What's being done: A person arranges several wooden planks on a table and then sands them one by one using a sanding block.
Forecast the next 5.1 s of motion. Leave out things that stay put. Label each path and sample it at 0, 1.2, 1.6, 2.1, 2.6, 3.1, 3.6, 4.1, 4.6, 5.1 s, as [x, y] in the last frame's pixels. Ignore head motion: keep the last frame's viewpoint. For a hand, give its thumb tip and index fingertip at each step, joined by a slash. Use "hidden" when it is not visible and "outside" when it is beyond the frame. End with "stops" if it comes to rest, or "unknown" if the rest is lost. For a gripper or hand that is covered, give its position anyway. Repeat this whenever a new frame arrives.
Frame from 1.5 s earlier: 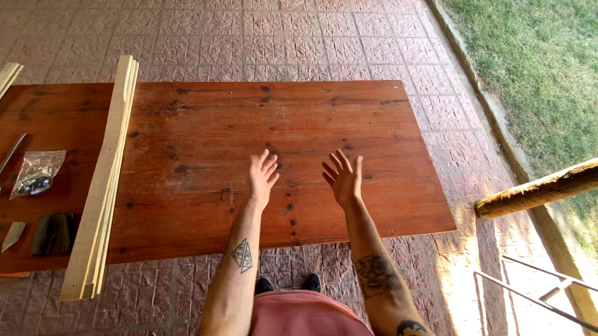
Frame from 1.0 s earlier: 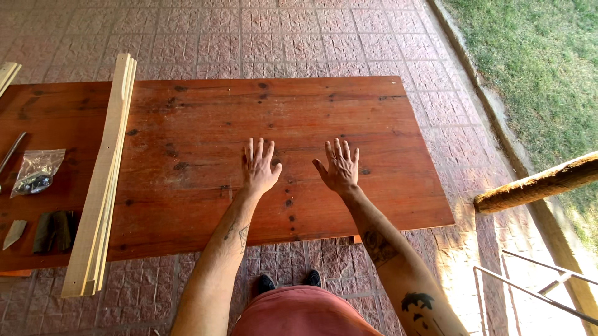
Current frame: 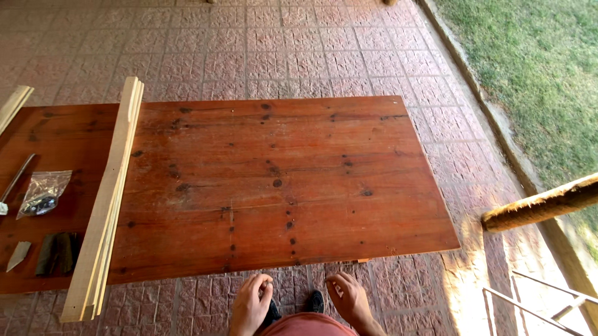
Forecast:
wooden plank with a wavy tapered edge: [111, 178] [111, 178] [111, 178] [111, 178] [115, 178] [127, 161] [248, 194] [310, 209] [310, 195] [290, 147]
left hand: [270, 285]/[271, 283] [252, 274]/[254, 269] [205, 273]/[209, 267] [108, 256]/[109, 251] [115, 247]/[89, 241] [111, 244]/[93, 234] [210, 239]/[192, 214] [273, 230]/[269, 210] [266, 213]/[262, 191] [255, 159]/[252, 143]
right hand: [328, 283]/[327, 284] [322, 261]/[319, 262] [289, 246]/[286, 246] [177, 181]/[172, 179] [140, 177]/[115, 180] [146, 177]/[132, 172] [261, 205]/[249, 188] [314, 220]/[308, 201] [328, 210]/[318, 186] [313, 159]/[306, 143]

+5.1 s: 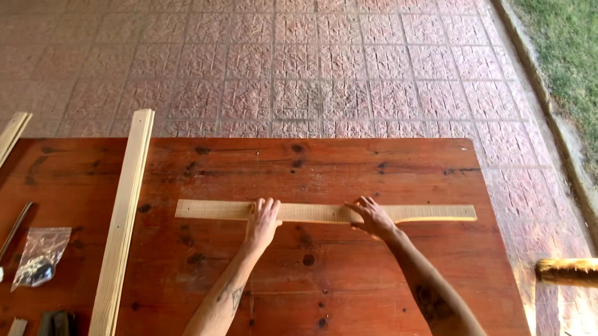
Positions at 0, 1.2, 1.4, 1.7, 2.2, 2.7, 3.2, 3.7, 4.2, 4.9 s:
wooden plank with a wavy tapered edge: [325, 214] [329, 167] [330, 171] [331, 178] [331, 188] [329, 183] stops
pale straight wooden plank: [121, 215] [121, 215] [121, 215] [121, 215] [121, 215] [121, 215] [121, 215] [121, 215] [121, 215] [131, 230]
left hand: [280, 224]/[278, 205] [285, 176]/[281, 161] [286, 181]/[282, 166] [286, 189]/[283, 173] [286, 198]/[283, 181] [292, 197]/[290, 187] [298, 332]/[302, 332] outside outside/[97, 335] [131, 275]/[111, 265]
right hand: [352, 226]/[345, 205] [349, 176]/[343, 159] [351, 179]/[345, 163] [353, 188]/[346, 171] [353, 198]/[346, 180] [346, 205]/[342, 189] [356, 325]/[350, 327] [294, 329]/[289, 332] [160, 256]/[159, 253] [154, 209]/[135, 208]

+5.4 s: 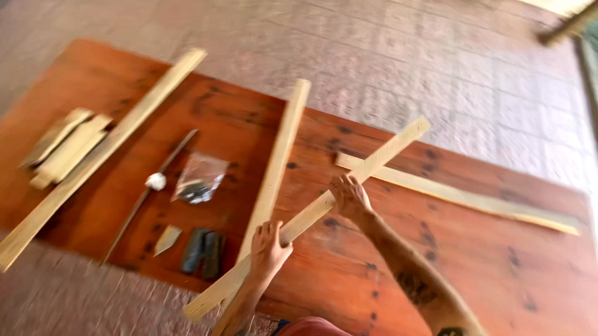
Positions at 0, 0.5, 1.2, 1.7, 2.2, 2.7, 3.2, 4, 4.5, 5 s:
pale straight wooden plank: [320, 206] [411, 331] [451, 270] [442, 229] [439, 225] [437, 225] [436, 217] stops
left hand: [287, 244]/[281, 224] [370, 330]/[377, 311] [415, 268]/[422, 254] [409, 227]/[415, 213] [407, 224]/[411, 210] [405, 223]/[409, 208] [422, 269]/[419, 268] [362, 307]/[364, 302] [273, 252]/[258, 240] [270, 233]/[254, 216]
right hand: [336, 190]/[328, 191] outside/[443, 329] [482, 290]/[483, 273] [470, 244]/[468, 228] [468, 239]/[466, 223] [465, 239]/[464, 222] [471, 291]/[468, 281] [414, 303]/[407, 299] [310, 199]/[299, 192] [283, 167]/[275, 166]

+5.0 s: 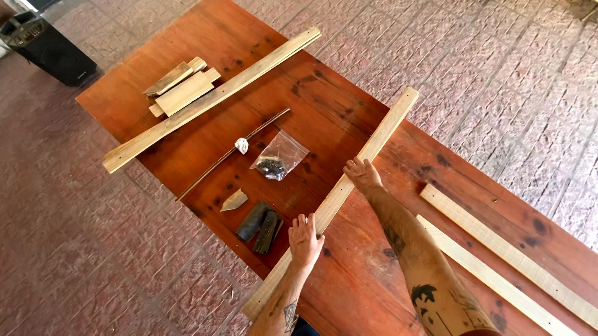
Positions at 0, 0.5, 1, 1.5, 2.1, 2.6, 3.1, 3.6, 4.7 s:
darker rough-sawn wooden plank: [339, 192] [376, 223] outside outside outside outside outside outside outside
left hand: [321, 239]/[312, 217] [323, 274]/[323, 250] outside outside [441, 332]/[458, 322] [447, 313]/[465, 301] [452, 319]/[469, 307] [452, 316]/[468, 305] outside
right hand: [356, 177]/[348, 173] [387, 221]/[381, 203] outside outside outside outside outside outside outside

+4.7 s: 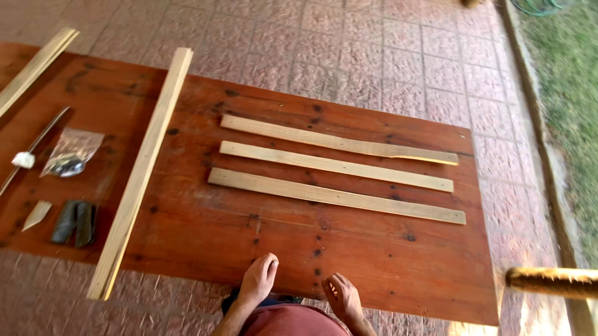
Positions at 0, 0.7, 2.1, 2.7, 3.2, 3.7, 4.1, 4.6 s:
pale wooden plank with grey streaks: [143, 165] [143, 165] [217, 189] [306, 280] [322, 245] [323, 229] stops
left hand: [275, 263]/[275, 267] [147, 225]/[143, 220] [163, 230]/[160, 208] [259, 287]/[264, 268] [279, 251]/[284, 236] [283, 233]/[286, 218] stops
right hand: [324, 282]/[332, 291] [192, 202]/[193, 200] [222, 184]/[204, 172] [317, 292]/[316, 269] [337, 259]/[337, 243] [338, 241]/[335, 223] [339, 241]/[336, 223] [357, 242]/[352, 225]

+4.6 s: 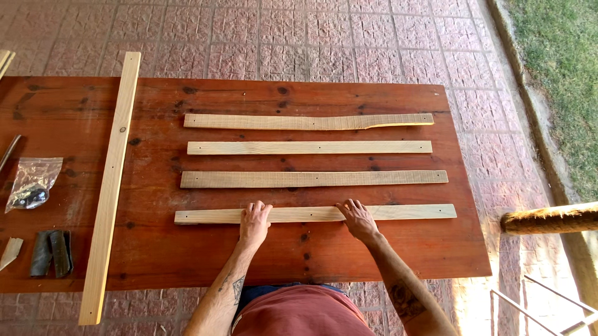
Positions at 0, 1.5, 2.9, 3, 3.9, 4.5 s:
pale wooden plank with a knot: [112, 174] [112, 174] [113, 172] [114, 173] [225, 219] [302, 270]
left hand: [268, 225]/[270, 211] [284, 255]/[283, 247] [121, 213]/[98, 201] [116, 213]/[97, 201] [193, 254]/[189, 234] [259, 278]/[268, 257]
right hand: [345, 223]/[338, 206] [317, 256]/[307, 255] [134, 149]/[117, 152] [138, 151]/[123, 154] [264, 212]/[250, 194] [332, 283]/[330, 259]

